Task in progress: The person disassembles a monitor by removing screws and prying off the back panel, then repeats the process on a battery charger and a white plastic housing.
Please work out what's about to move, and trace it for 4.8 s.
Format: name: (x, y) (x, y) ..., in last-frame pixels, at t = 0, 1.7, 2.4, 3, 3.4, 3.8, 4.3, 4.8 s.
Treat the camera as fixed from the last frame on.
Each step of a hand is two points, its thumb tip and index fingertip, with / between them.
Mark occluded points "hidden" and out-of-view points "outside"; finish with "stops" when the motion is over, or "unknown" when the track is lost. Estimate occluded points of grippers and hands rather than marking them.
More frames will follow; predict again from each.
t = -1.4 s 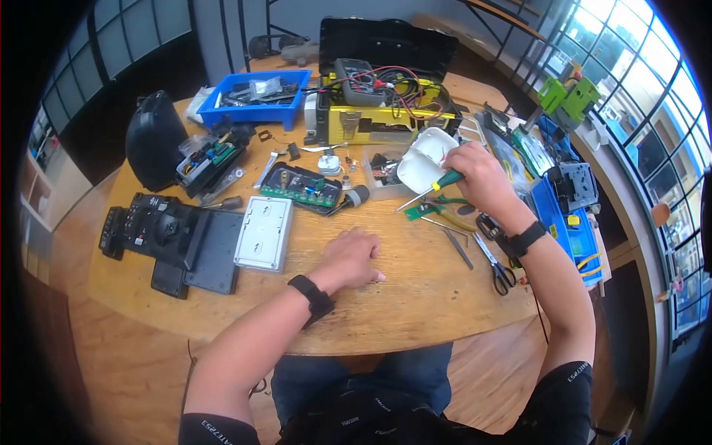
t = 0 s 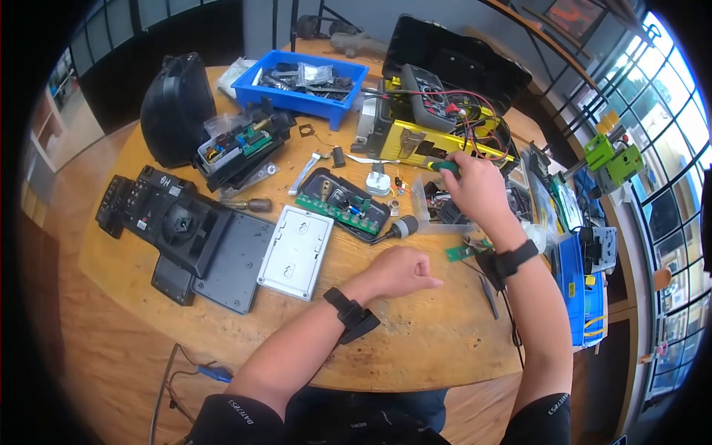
green and yellow screwdriver: (437, 167) (429, 165) (433, 169) (429, 168) (436, 166) (463, 222) (442, 264) (444, 280)
right hand: (444, 171)/(450, 162) (434, 171)/(439, 161) (436, 172)/(442, 163) (432, 171)/(438, 165) (441, 169)/(446, 161) (471, 209)/(472, 201) (413, 164)/(415, 163) (411, 178)/(409, 174)

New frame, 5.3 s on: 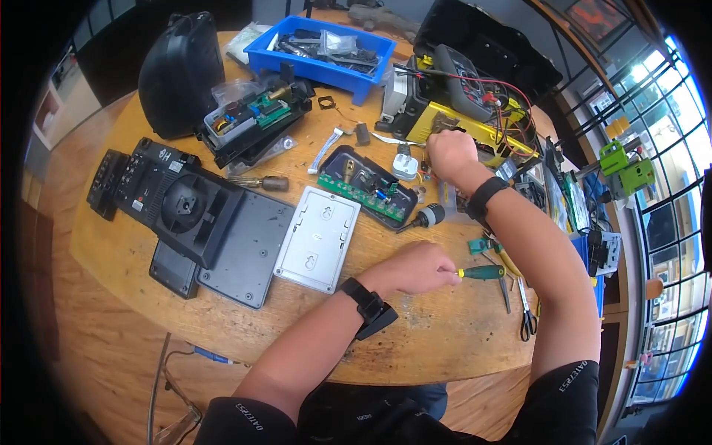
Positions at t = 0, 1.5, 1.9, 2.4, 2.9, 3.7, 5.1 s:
right hand: (438, 163)/(437, 154) (464, 159)/(464, 159) (452, 158)/(453, 159) (429, 164)/(428, 161) (447, 155)/(447, 152) (467, 197)/(461, 186) (438, 187)/(439, 167)

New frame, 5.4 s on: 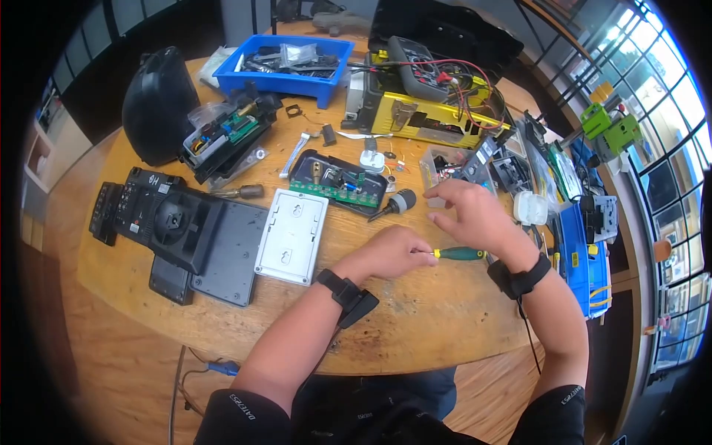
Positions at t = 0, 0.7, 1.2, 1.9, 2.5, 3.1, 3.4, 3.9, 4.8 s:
green and yellow screwdriver: (444, 254) (434, 257) (437, 247) (431, 238) (433, 238) (439, 230) (421, 207) (422, 238) (413, 229)
black battery charger with handle: (601, 217) (601, 217) (600, 218) (597, 213) (592, 211) (595, 210) (496, 236) (448, 243) (447, 238)
left hand: (433, 264)/(420, 266) (423, 262)/(410, 266) (430, 251)/(424, 261) (425, 244)/(421, 251) (428, 245)/(422, 251) (431, 239)/(427, 247) (414, 225)/(417, 234) (411, 254)/(418, 264) (403, 243)/(411, 252)
right hand: (433, 217)/(431, 199) (495, 279)/(498, 263) (608, 233)/(597, 234) (606, 213)/(598, 213) (604, 211)/(598, 217) (607, 223)/(598, 213) (521, 255)/(527, 228) (471, 265)/(483, 225) (471, 255)/(476, 224)

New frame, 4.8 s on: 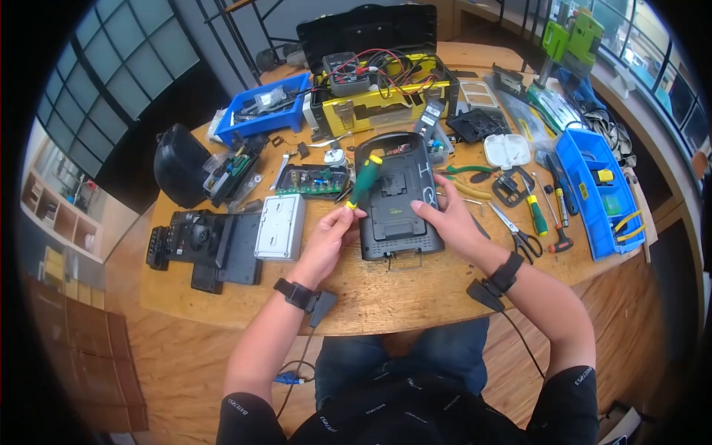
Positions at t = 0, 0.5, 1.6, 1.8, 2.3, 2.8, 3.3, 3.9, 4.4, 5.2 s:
green and yellow screwdriver: (356, 196) (371, 199) (375, 196) (389, 185) (440, 143) (434, 150) (433, 146) (436, 153) (433, 154) (432, 149)
black battery charger with handle: (398, 198) (414, 201) stops
left hand: (348, 209)/(363, 216) (361, 211)/(377, 217) (366, 210)/(377, 216) (379, 200)/(382, 201) (366, 175)/(359, 166) (376, 188)/(378, 187) (379, 199)/(381, 187) stops
right hand: (413, 204)/(431, 179) (431, 207)/(447, 182) (435, 198)/(448, 156) (421, 174)/(423, 145) (453, 134)/(456, 116) (446, 137)/(445, 125) (443, 135)/(443, 124) (445, 140)/(447, 131) (438, 139)/(449, 128) (432, 137)/(442, 124)

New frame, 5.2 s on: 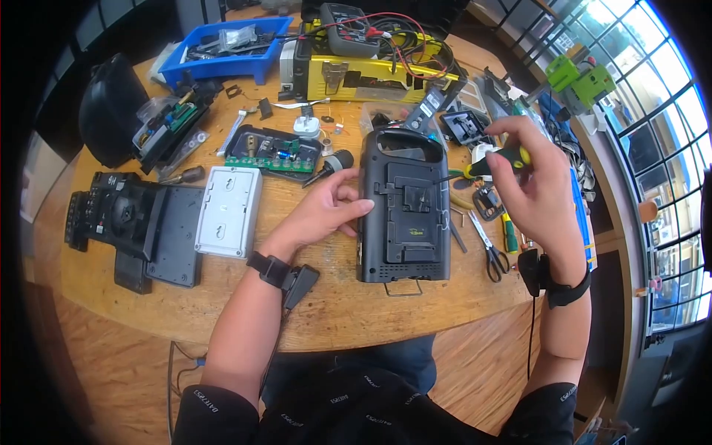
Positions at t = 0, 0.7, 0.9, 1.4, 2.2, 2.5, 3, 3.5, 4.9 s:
green and yellow screwdriver: (478, 168) (480, 170) (480, 169) (481, 171) (480, 174) (485, 165) (438, 190) (424, 183) (423, 180)
right hand: (485, 156)/(499, 145) (488, 149)/(504, 140) (490, 148)/(504, 140) (488, 156)/(504, 140) (494, 172)/(503, 148) (501, 158)/(510, 152) (454, 179)/(462, 171) (430, 163)/(445, 147) (433, 163)/(434, 140)

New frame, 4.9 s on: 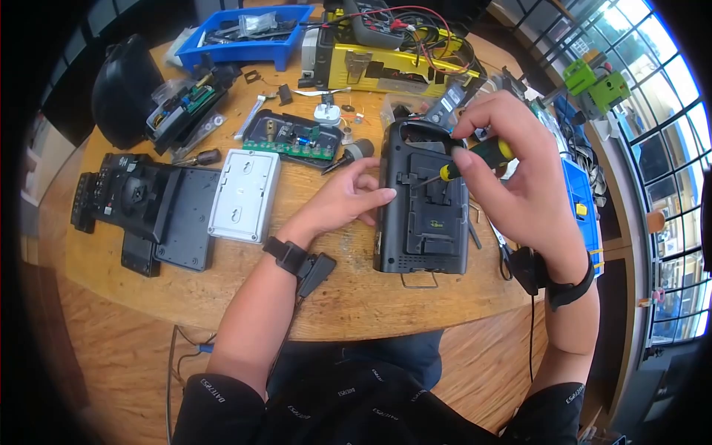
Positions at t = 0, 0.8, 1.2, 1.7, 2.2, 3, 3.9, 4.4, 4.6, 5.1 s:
green and yellow screwdriver: (454, 169) (456, 171) (458, 174) (455, 176) (458, 172) (507, 167) (508, 165) (506, 169) (503, 168) (523, 144)
right hand: (464, 153)/(466, 131) (469, 162)/(465, 134) (471, 161)/(468, 136) (470, 162)/(472, 136) (473, 166)/(468, 136) (533, 150)/(529, 136) (528, 147)/(527, 139) (525, 155)/(525, 145) (515, 150)/(520, 137) (534, 136)/(538, 105)

